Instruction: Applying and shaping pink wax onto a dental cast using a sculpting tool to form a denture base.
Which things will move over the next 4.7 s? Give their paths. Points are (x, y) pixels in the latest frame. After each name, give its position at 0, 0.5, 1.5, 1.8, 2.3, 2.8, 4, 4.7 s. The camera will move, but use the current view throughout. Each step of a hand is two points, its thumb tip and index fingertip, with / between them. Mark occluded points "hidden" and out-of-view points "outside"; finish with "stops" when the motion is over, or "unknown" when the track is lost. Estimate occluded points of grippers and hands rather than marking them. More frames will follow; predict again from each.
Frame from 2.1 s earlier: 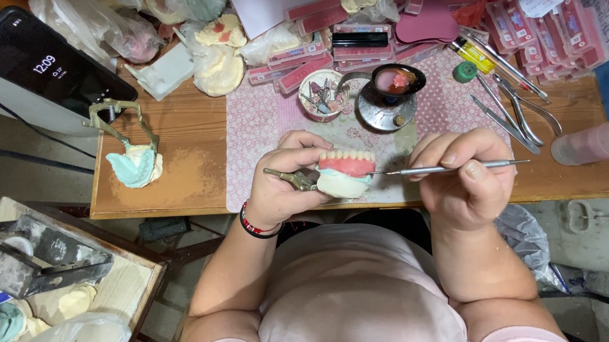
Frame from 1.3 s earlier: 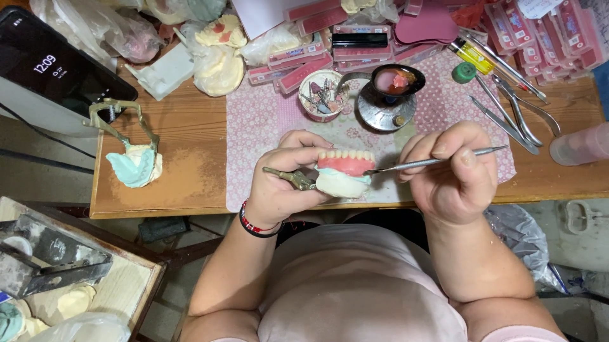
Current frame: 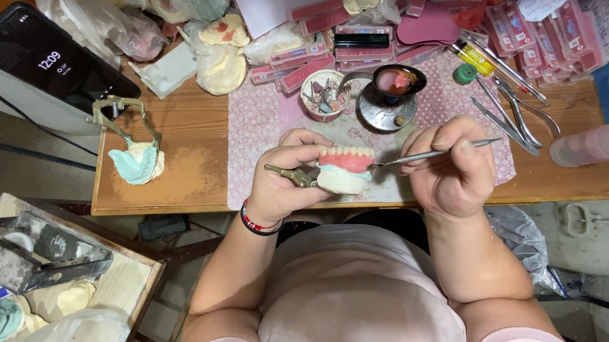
dental cast with pink wax denture on brass articulator: (342, 173) (350, 167) (375, 179) (383, 186) (357, 169) (348, 150) stops
metal wax sculpting tool: (436, 154) (462, 154) (459, 160) (477, 160) (469, 131) (463, 106) (438, 177) (476, 111)
left hand: (336, 190)/(331, 152) (339, 181)/(336, 149) (359, 199)/(287, 151) (370, 211)/(346, 137) (333, 191)/(350, 184) (320, 168)/(341, 173) (331, 169)/(334, 173) (332, 175)/(332, 171)
right hand: (458, 146)/(438, 145) (476, 156)/(451, 145) (391, 195)/(431, 189) (396, 201)/(452, 195) (439, 176)/(457, 141) (465, 98)/(452, 96) (440, 178)/(431, 172) (481, 101)/(469, 101)

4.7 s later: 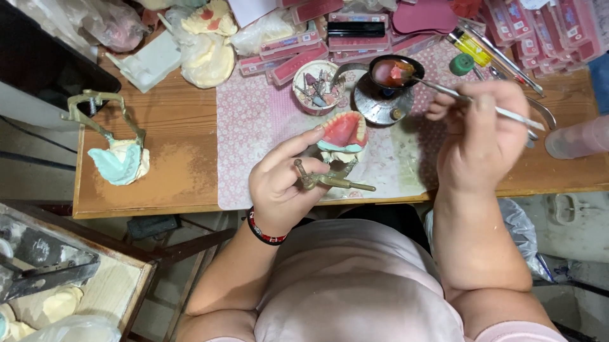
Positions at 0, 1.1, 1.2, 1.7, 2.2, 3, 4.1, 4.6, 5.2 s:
metal wax sculpting tool: (476, 103) (426, 173) (431, 176) (419, 163) (431, 155) (414, 134) (417, 138) (443, 122) (477, 97)
left hand: (327, 172)/(326, 168) (330, 172)/(320, 167) (328, 172)/(317, 166) (330, 176)/(313, 165) (327, 174)/(312, 164) (322, 175)/(303, 158) (321, 178)/(301, 160) (319, 178)/(302, 161) (325, 181)/(334, 176)
right hand: (482, 92)/(469, 92) (432, 181)/(421, 171) (439, 181)/(428, 172) (421, 169)/(408, 157) (435, 158)/(421, 148) (431, 130)/(417, 128) (439, 132)/(418, 131) (458, 117)/(439, 113) (487, 91)/(477, 86)

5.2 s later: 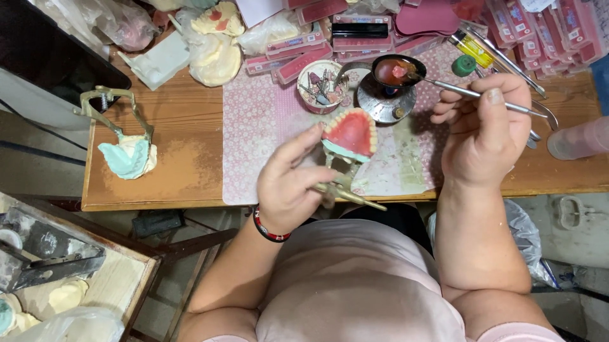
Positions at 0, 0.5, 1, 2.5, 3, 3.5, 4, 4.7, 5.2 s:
metal wax sculpting tool: (479, 96) (471, 92) (467, 94) (423, 161) (422, 168) (417, 167) (434, 169) (440, 167) (470, 153)
left hand: (329, 178)/(337, 172) (344, 175)/(342, 172) (340, 164)/(342, 169) (330, 160)/(335, 166) (332, 158)/(335, 165) (332, 159)/(334, 166) (328, 159)/(333, 167) (315, 161)/(332, 169) (312, 163)/(330, 168)
right hand: (488, 90)/(479, 85) (486, 85)/(475, 85) (481, 86)/(468, 86) (430, 162)/(421, 154) (426, 171)/(418, 164) (420, 171)/(412, 160) (441, 169)/(431, 162) (447, 167)/(440, 159) (482, 154)/(469, 140)

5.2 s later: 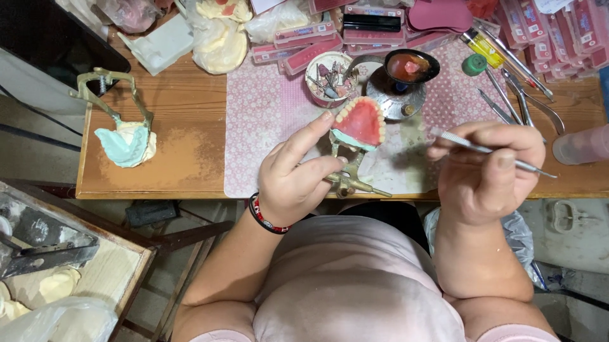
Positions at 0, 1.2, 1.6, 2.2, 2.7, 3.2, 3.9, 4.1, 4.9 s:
dental cast with pink wax denture on brass articulator: (354, 141) (361, 180) (370, 170) (334, 150) (343, 143) (345, 155) (341, 158) (337, 158) (338, 149)
metal wax sculpting tool: (487, 152) (433, 156) (451, 167) (500, 99) (479, 89) (452, 137) (449, 156) (433, 161) (478, 93)
left hand: (321, 156)/(340, 162) (343, 170)/(349, 154) (373, 230)/(324, 117) (353, 188)/(318, 103) (340, 175)/(320, 109) (342, 179)/(327, 106) (341, 187)/(334, 134) (335, 180)/(317, 104) (335, 180)/(318, 128)
right hand: (501, 153)/(486, 139) (366, 205)/(418, 188) (372, 198)/(426, 192) (500, 103)/(501, 68) (489, 79)/(471, 81) (473, 131)/(454, 131) (461, 157)/(449, 152) (458, 163)/(432, 159) (495, 84)/(470, 85)

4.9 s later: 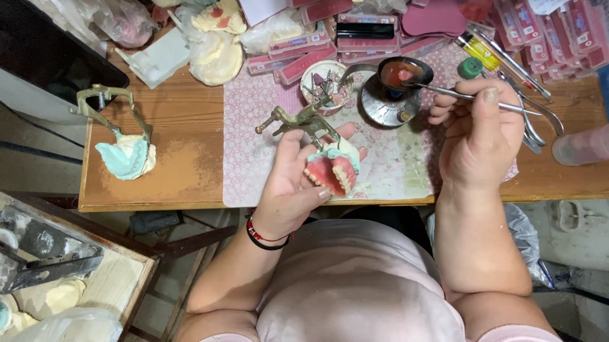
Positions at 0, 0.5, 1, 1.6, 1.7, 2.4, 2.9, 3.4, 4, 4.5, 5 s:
dental cast with pink wax denture on brass articulator: (332, 159) (334, 160) (334, 160) (331, 157) (331, 157) (329, 157) (328, 157) (325, 156) (325, 149) (335, 151) (340, 143)
metal wax sculpting tool: (472, 98) (444, 147) (427, 156) (425, 176) (422, 178) (420, 173) (416, 175) (408, 190) (453, 145) (485, 97) (478, 88)
left hand: (330, 189)/(312, 138) (335, 187)/(315, 137) (334, 187)/(319, 137) (332, 186)/(313, 135) (332, 186)/(313, 136) (328, 186)/(310, 135) (325, 187)/(310, 133) (322, 188)/(307, 134) (322, 188)/(300, 128) (341, 190)/(301, 118) (352, 183)/(313, 111)
right hand: (488, 90)/(464, 90) (468, 141)/(441, 140) (444, 155)/(420, 151) (439, 190)/(409, 173) (436, 191)/(408, 174) (438, 186)/(410, 169) (431, 187)/(405, 171) (421, 208)/(392, 183) (468, 139)/(447, 135) (491, 90)/(481, 90) (487, 76)/(470, 79)

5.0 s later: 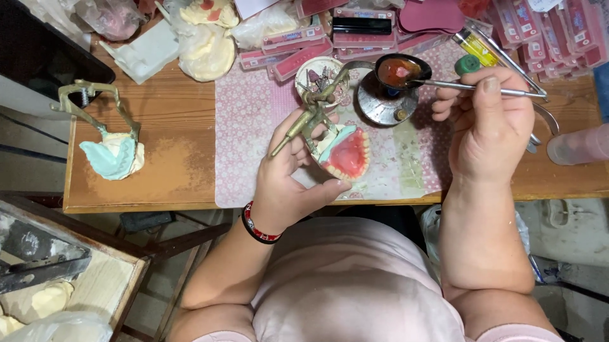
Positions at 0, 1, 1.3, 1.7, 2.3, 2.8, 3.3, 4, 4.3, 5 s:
metal wax sculpting tool: (478, 88) (440, 147) (445, 144) (444, 135) (488, 109) (479, 88) (421, 157) (419, 171) (406, 183) (404, 191)
left hand: (349, 186)/(309, 110) (351, 196)/(311, 116) (351, 195)/(311, 115) (351, 195)/(310, 115) (350, 195)/(308, 118) (348, 192)/(302, 115) (349, 193)/(305, 111) (348, 193)/(300, 113) (345, 191)/(289, 115) (347, 195)/(288, 118)
right hand: (488, 77)/(470, 79) (446, 145)/(432, 138) (454, 140)/(439, 133) (457, 130)/(438, 128) (505, 99)/(481, 99) (495, 78)/(478, 78) (427, 159)/(416, 148) (425, 177)/(414, 166) (417, 193)/(397, 179) (409, 201)/(392, 183)

